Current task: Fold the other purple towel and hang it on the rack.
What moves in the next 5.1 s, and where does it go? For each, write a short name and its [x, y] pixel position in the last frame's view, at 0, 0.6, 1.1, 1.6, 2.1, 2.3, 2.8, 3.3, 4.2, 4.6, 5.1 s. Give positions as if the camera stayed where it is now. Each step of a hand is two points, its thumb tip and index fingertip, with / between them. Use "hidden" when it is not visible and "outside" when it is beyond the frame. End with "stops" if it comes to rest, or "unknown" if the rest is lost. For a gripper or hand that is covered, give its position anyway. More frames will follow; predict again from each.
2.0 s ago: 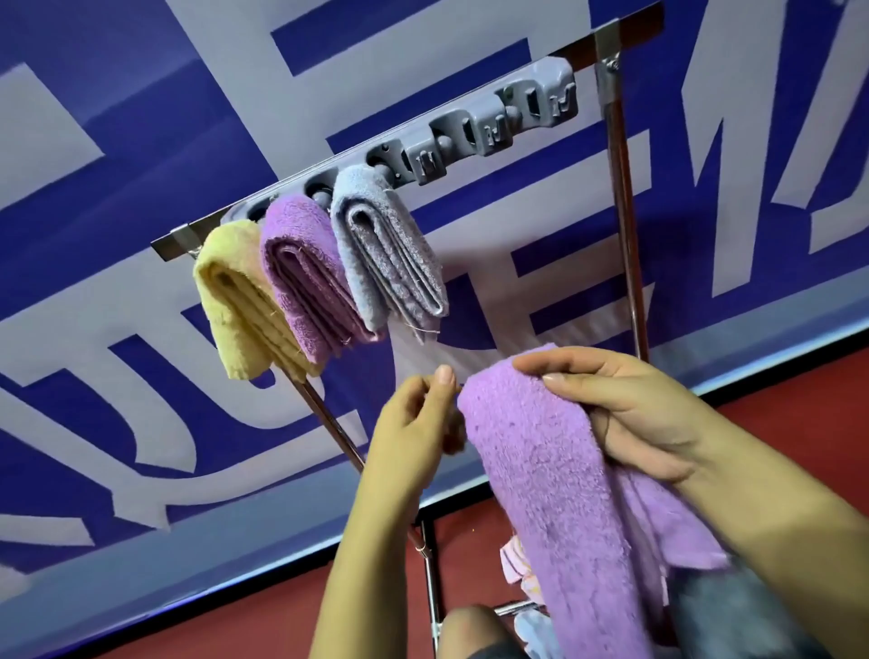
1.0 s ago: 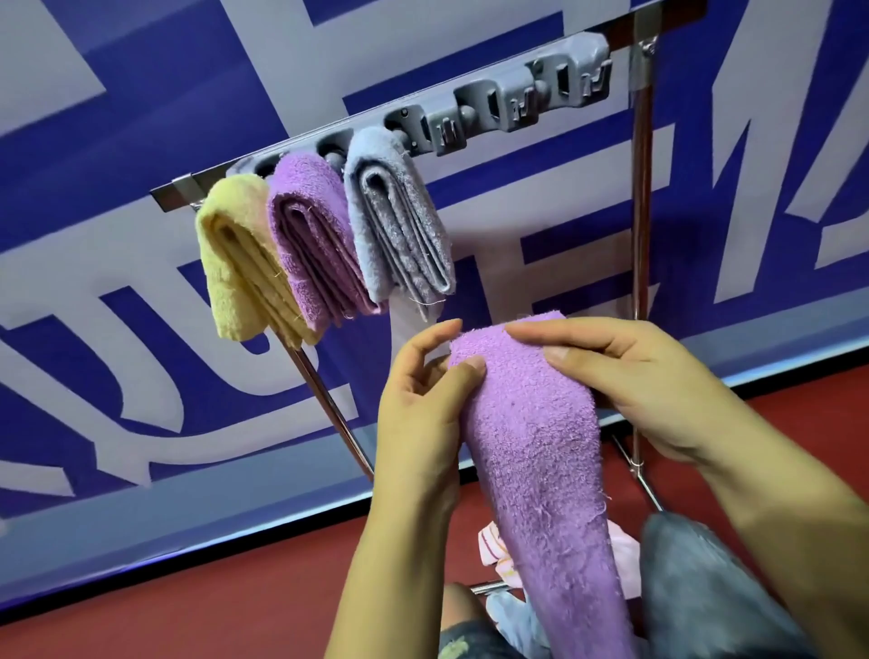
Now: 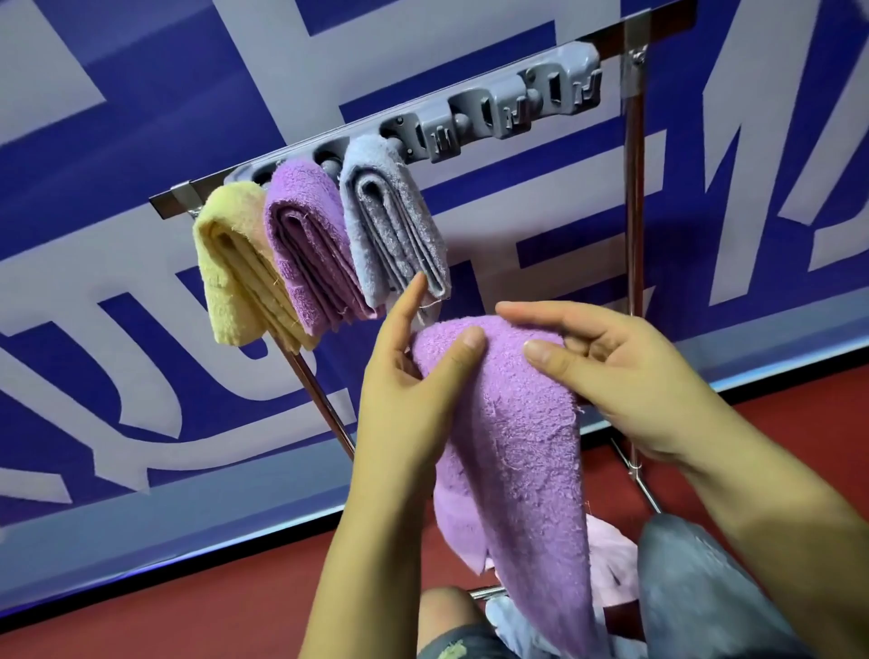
purple towel: [523, 462] [524, 471] [500, 443] [505, 446] [527, 427] [530, 447] [525, 434] [534, 437] [485, 274] [460, 193] [470, 237]
left hand: [488, 333]/[440, 268] [480, 345]/[422, 269] [444, 337]/[389, 263] [467, 336]/[407, 264] [464, 342]/[407, 257] [464, 326]/[407, 257] [458, 337]/[391, 275] [462, 296]/[426, 245] [380, 103]/[351, 76] [373, 61]/[414, 63] [389, 105]/[419, 116]
right hand: [528, 353]/[497, 305] [513, 332]/[491, 263] [492, 330]/[466, 280] [505, 333]/[483, 263] [525, 304]/[518, 212] [515, 316]/[515, 217] [511, 317]/[501, 232] [531, 277]/[509, 237] [446, 54]/[402, 80] outside [391, 59]/[370, 66]

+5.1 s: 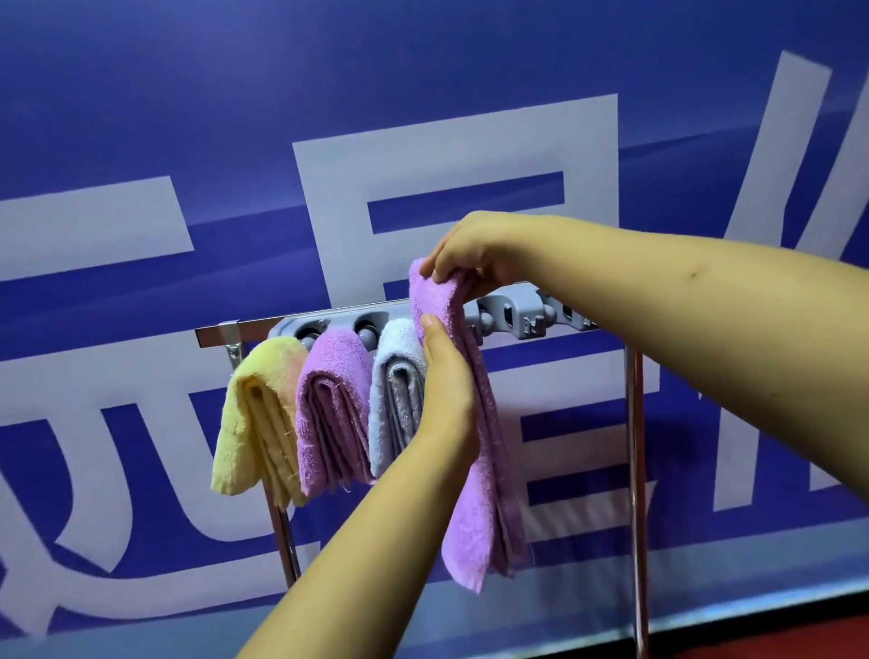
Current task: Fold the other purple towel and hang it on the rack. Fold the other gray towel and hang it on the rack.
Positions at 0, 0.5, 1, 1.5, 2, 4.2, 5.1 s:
purple towel: [485, 428] [484, 352] [492, 329] [475, 375] [492, 404] hidden [482, 396]
left hand: [433, 313]/[453, 316] [451, 266]/[467, 276] [474, 352]/[468, 282] [446, 323]/[441, 308] [478, 332]/[494, 321] outside outside/[528, 635]
right hand: [439, 276]/[420, 275] [487, 202]/[486, 197] [568, 236]/[567, 237] [607, 350]/[595, 355] [552, 456]/[531, 417] outside [520, 655]/outside

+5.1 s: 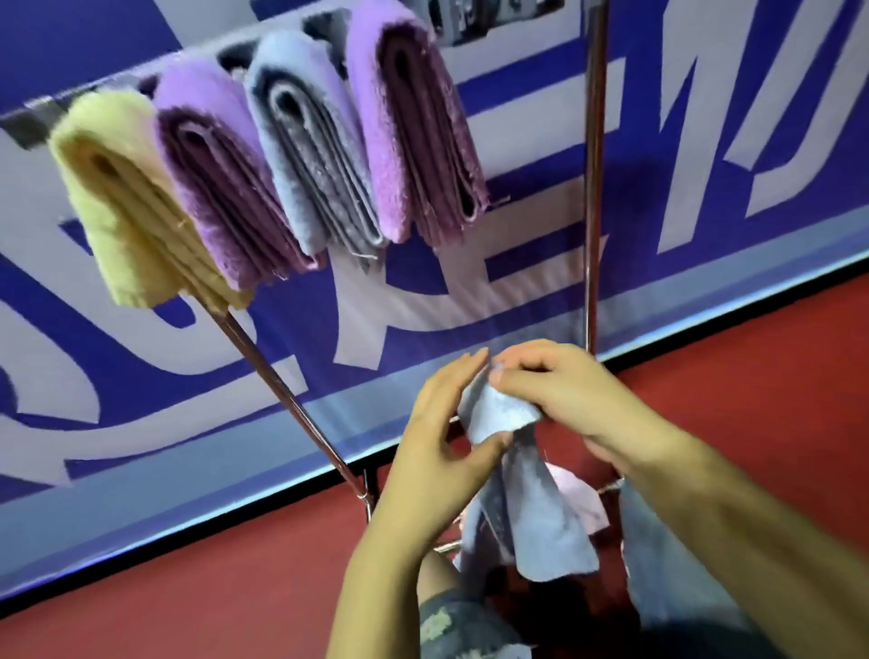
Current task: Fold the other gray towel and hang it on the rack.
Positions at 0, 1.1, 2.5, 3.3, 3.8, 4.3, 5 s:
blue-gray towel: [523, 482] [506, 404] [484, 387] [494, 398] [504, 373] [513, 372] [515, 356]
left hand: [506, 433]/[494, 349] [388, 193]/[380, 225] [252, 266]/[256, 273] [443, 247]/[452, 229] [391, 228]/[440, 214] [476, 370]/[457, 333] [387, 339]/[390, 346]
right hand: [489, 373]/[501, 385] [466, 279]/[454, 265] [579, 143]/[557, 154] [450, 244]/[452, 236] [456, 194]/[452, 204] [511, 132]/[482, 157] [551, 119]/[533, 132]

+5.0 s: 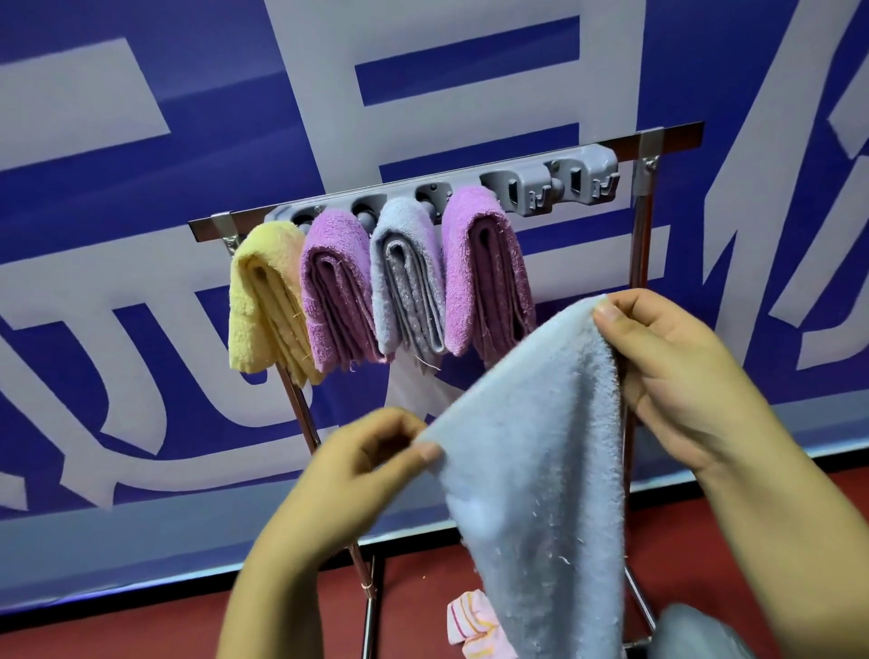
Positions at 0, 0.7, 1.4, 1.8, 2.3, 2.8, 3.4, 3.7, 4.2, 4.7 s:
blue-gray towel: [543, 482] [480, 455] [516, 489] [508, 503] [503, 499] [517, 493] [501, 496] [508, 519] [488, 498] [505, 486]
left hand: [443, 447]/[441, 451] [341, 384]/[311, 338] [434, 370]/[404, 360] [465, 377]/[440, 367] [482, 380]/[474, 356] [470, 384]/[478, 331] [462, 359]/[455, 280] [525, 374]/[522, 323] [488, 328]/[477, 303] [478, 309]/[460, 285]
right hand: [589, 304]/[575, 311] [610, 294]/[550, 301] [513, 351]/[522, 352] [475, 388]/[484, 379] [480, 384]/[484, 372] [495, 372]/[499, 347] [525, 345]/[510, 324] [493, 355]/[488, 342] [516, 497]/[501, 476] [555, 482]/[530, 481]

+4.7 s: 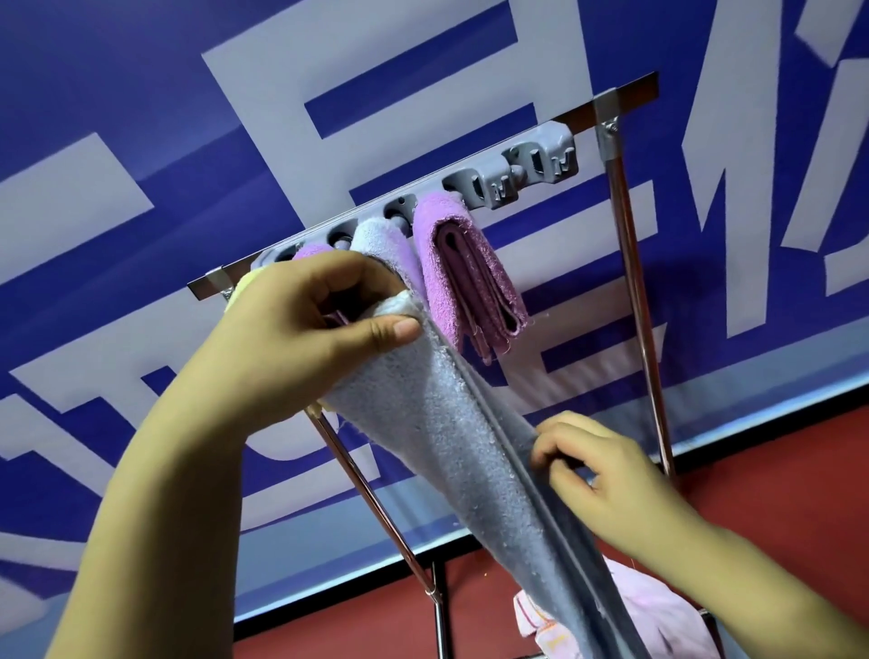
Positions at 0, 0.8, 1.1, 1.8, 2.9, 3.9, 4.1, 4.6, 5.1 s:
blue-gray towel: [496, 482] [484, 480] [483, 492] [483, 488] [538, 556] [513, 537] [524, 536] [518, 546] [509, 546]
left hand: [425, 324]/[413, 302] [415, 324]/[397, 303] [405, 321]/[392, 303] [377, 294]/[367, 283] [447, 421]/[456, 438] [466, 458]/[430, 394] [508, 513]/[430, 393] [478, 466]/[443, 381] [469, 471]/[440, 385]
right hand: [557, 467]/[530, 471] [525, 475]/[527, 472] [550, 490]/[530, 493] [535, 489]/[546, 483] [541, 453]/[505, 427] [517, 404]/[488, 384] [524, 383]/[500, 361] [540, 443]/[500, 391] [519, 450]/[497, 393]

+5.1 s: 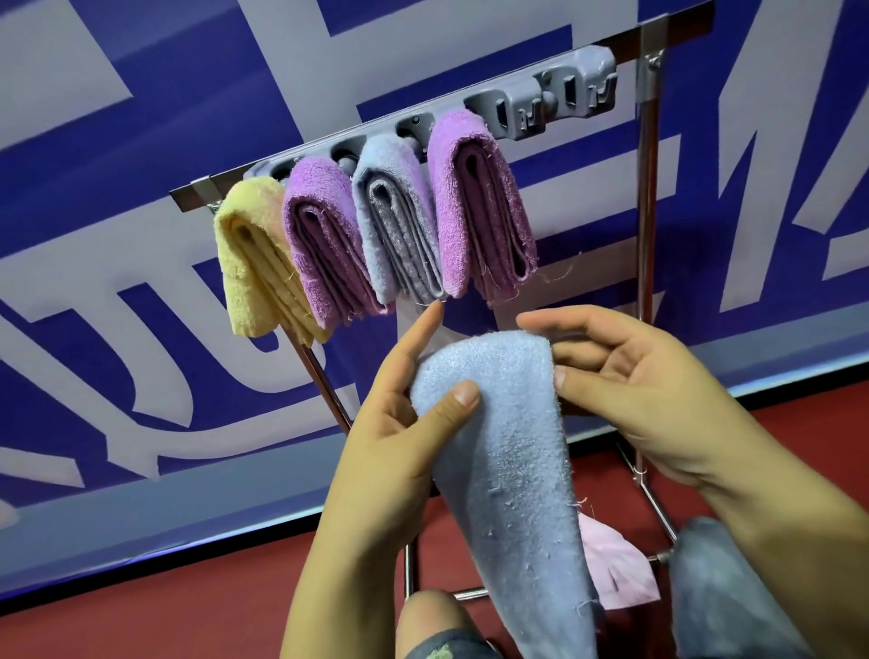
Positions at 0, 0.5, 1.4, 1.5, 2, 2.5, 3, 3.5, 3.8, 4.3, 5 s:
blue-gray towel: [513, 476] [534, 489] [510, 487] [514, 482] [526, 486] [518, 490] [551, 473] [521, 446] [544, 444] [565, 392] [585, 296]
left hand: [477, 401]/[454, 312] [478, 402]/[462, 318] [438, 348]/[440, 316] [457, 373]/[443, 327] [492, 373]/[440, 285] [467, 349]/[433, 277] [476, 375]/[433, 298] [479, 343]/[429, 272] [482, 313]/[420, 239] [488, 235]/[486, 219] [538, 134]/[556, 99]
right hand: [531, 385]/[517, 323] [538, 387]/[506, 362] [497, 376]/[483, 290] [501, 353]/[480, 280] [566, 331]/[523, 257] [495, 377]/[462, 345] [531, 352]/[498, 283] [534, 333]/[539, 247] [561, 286]/[561, 195] [551, 175]/[551, 86] [578, 146]/[549, 125]

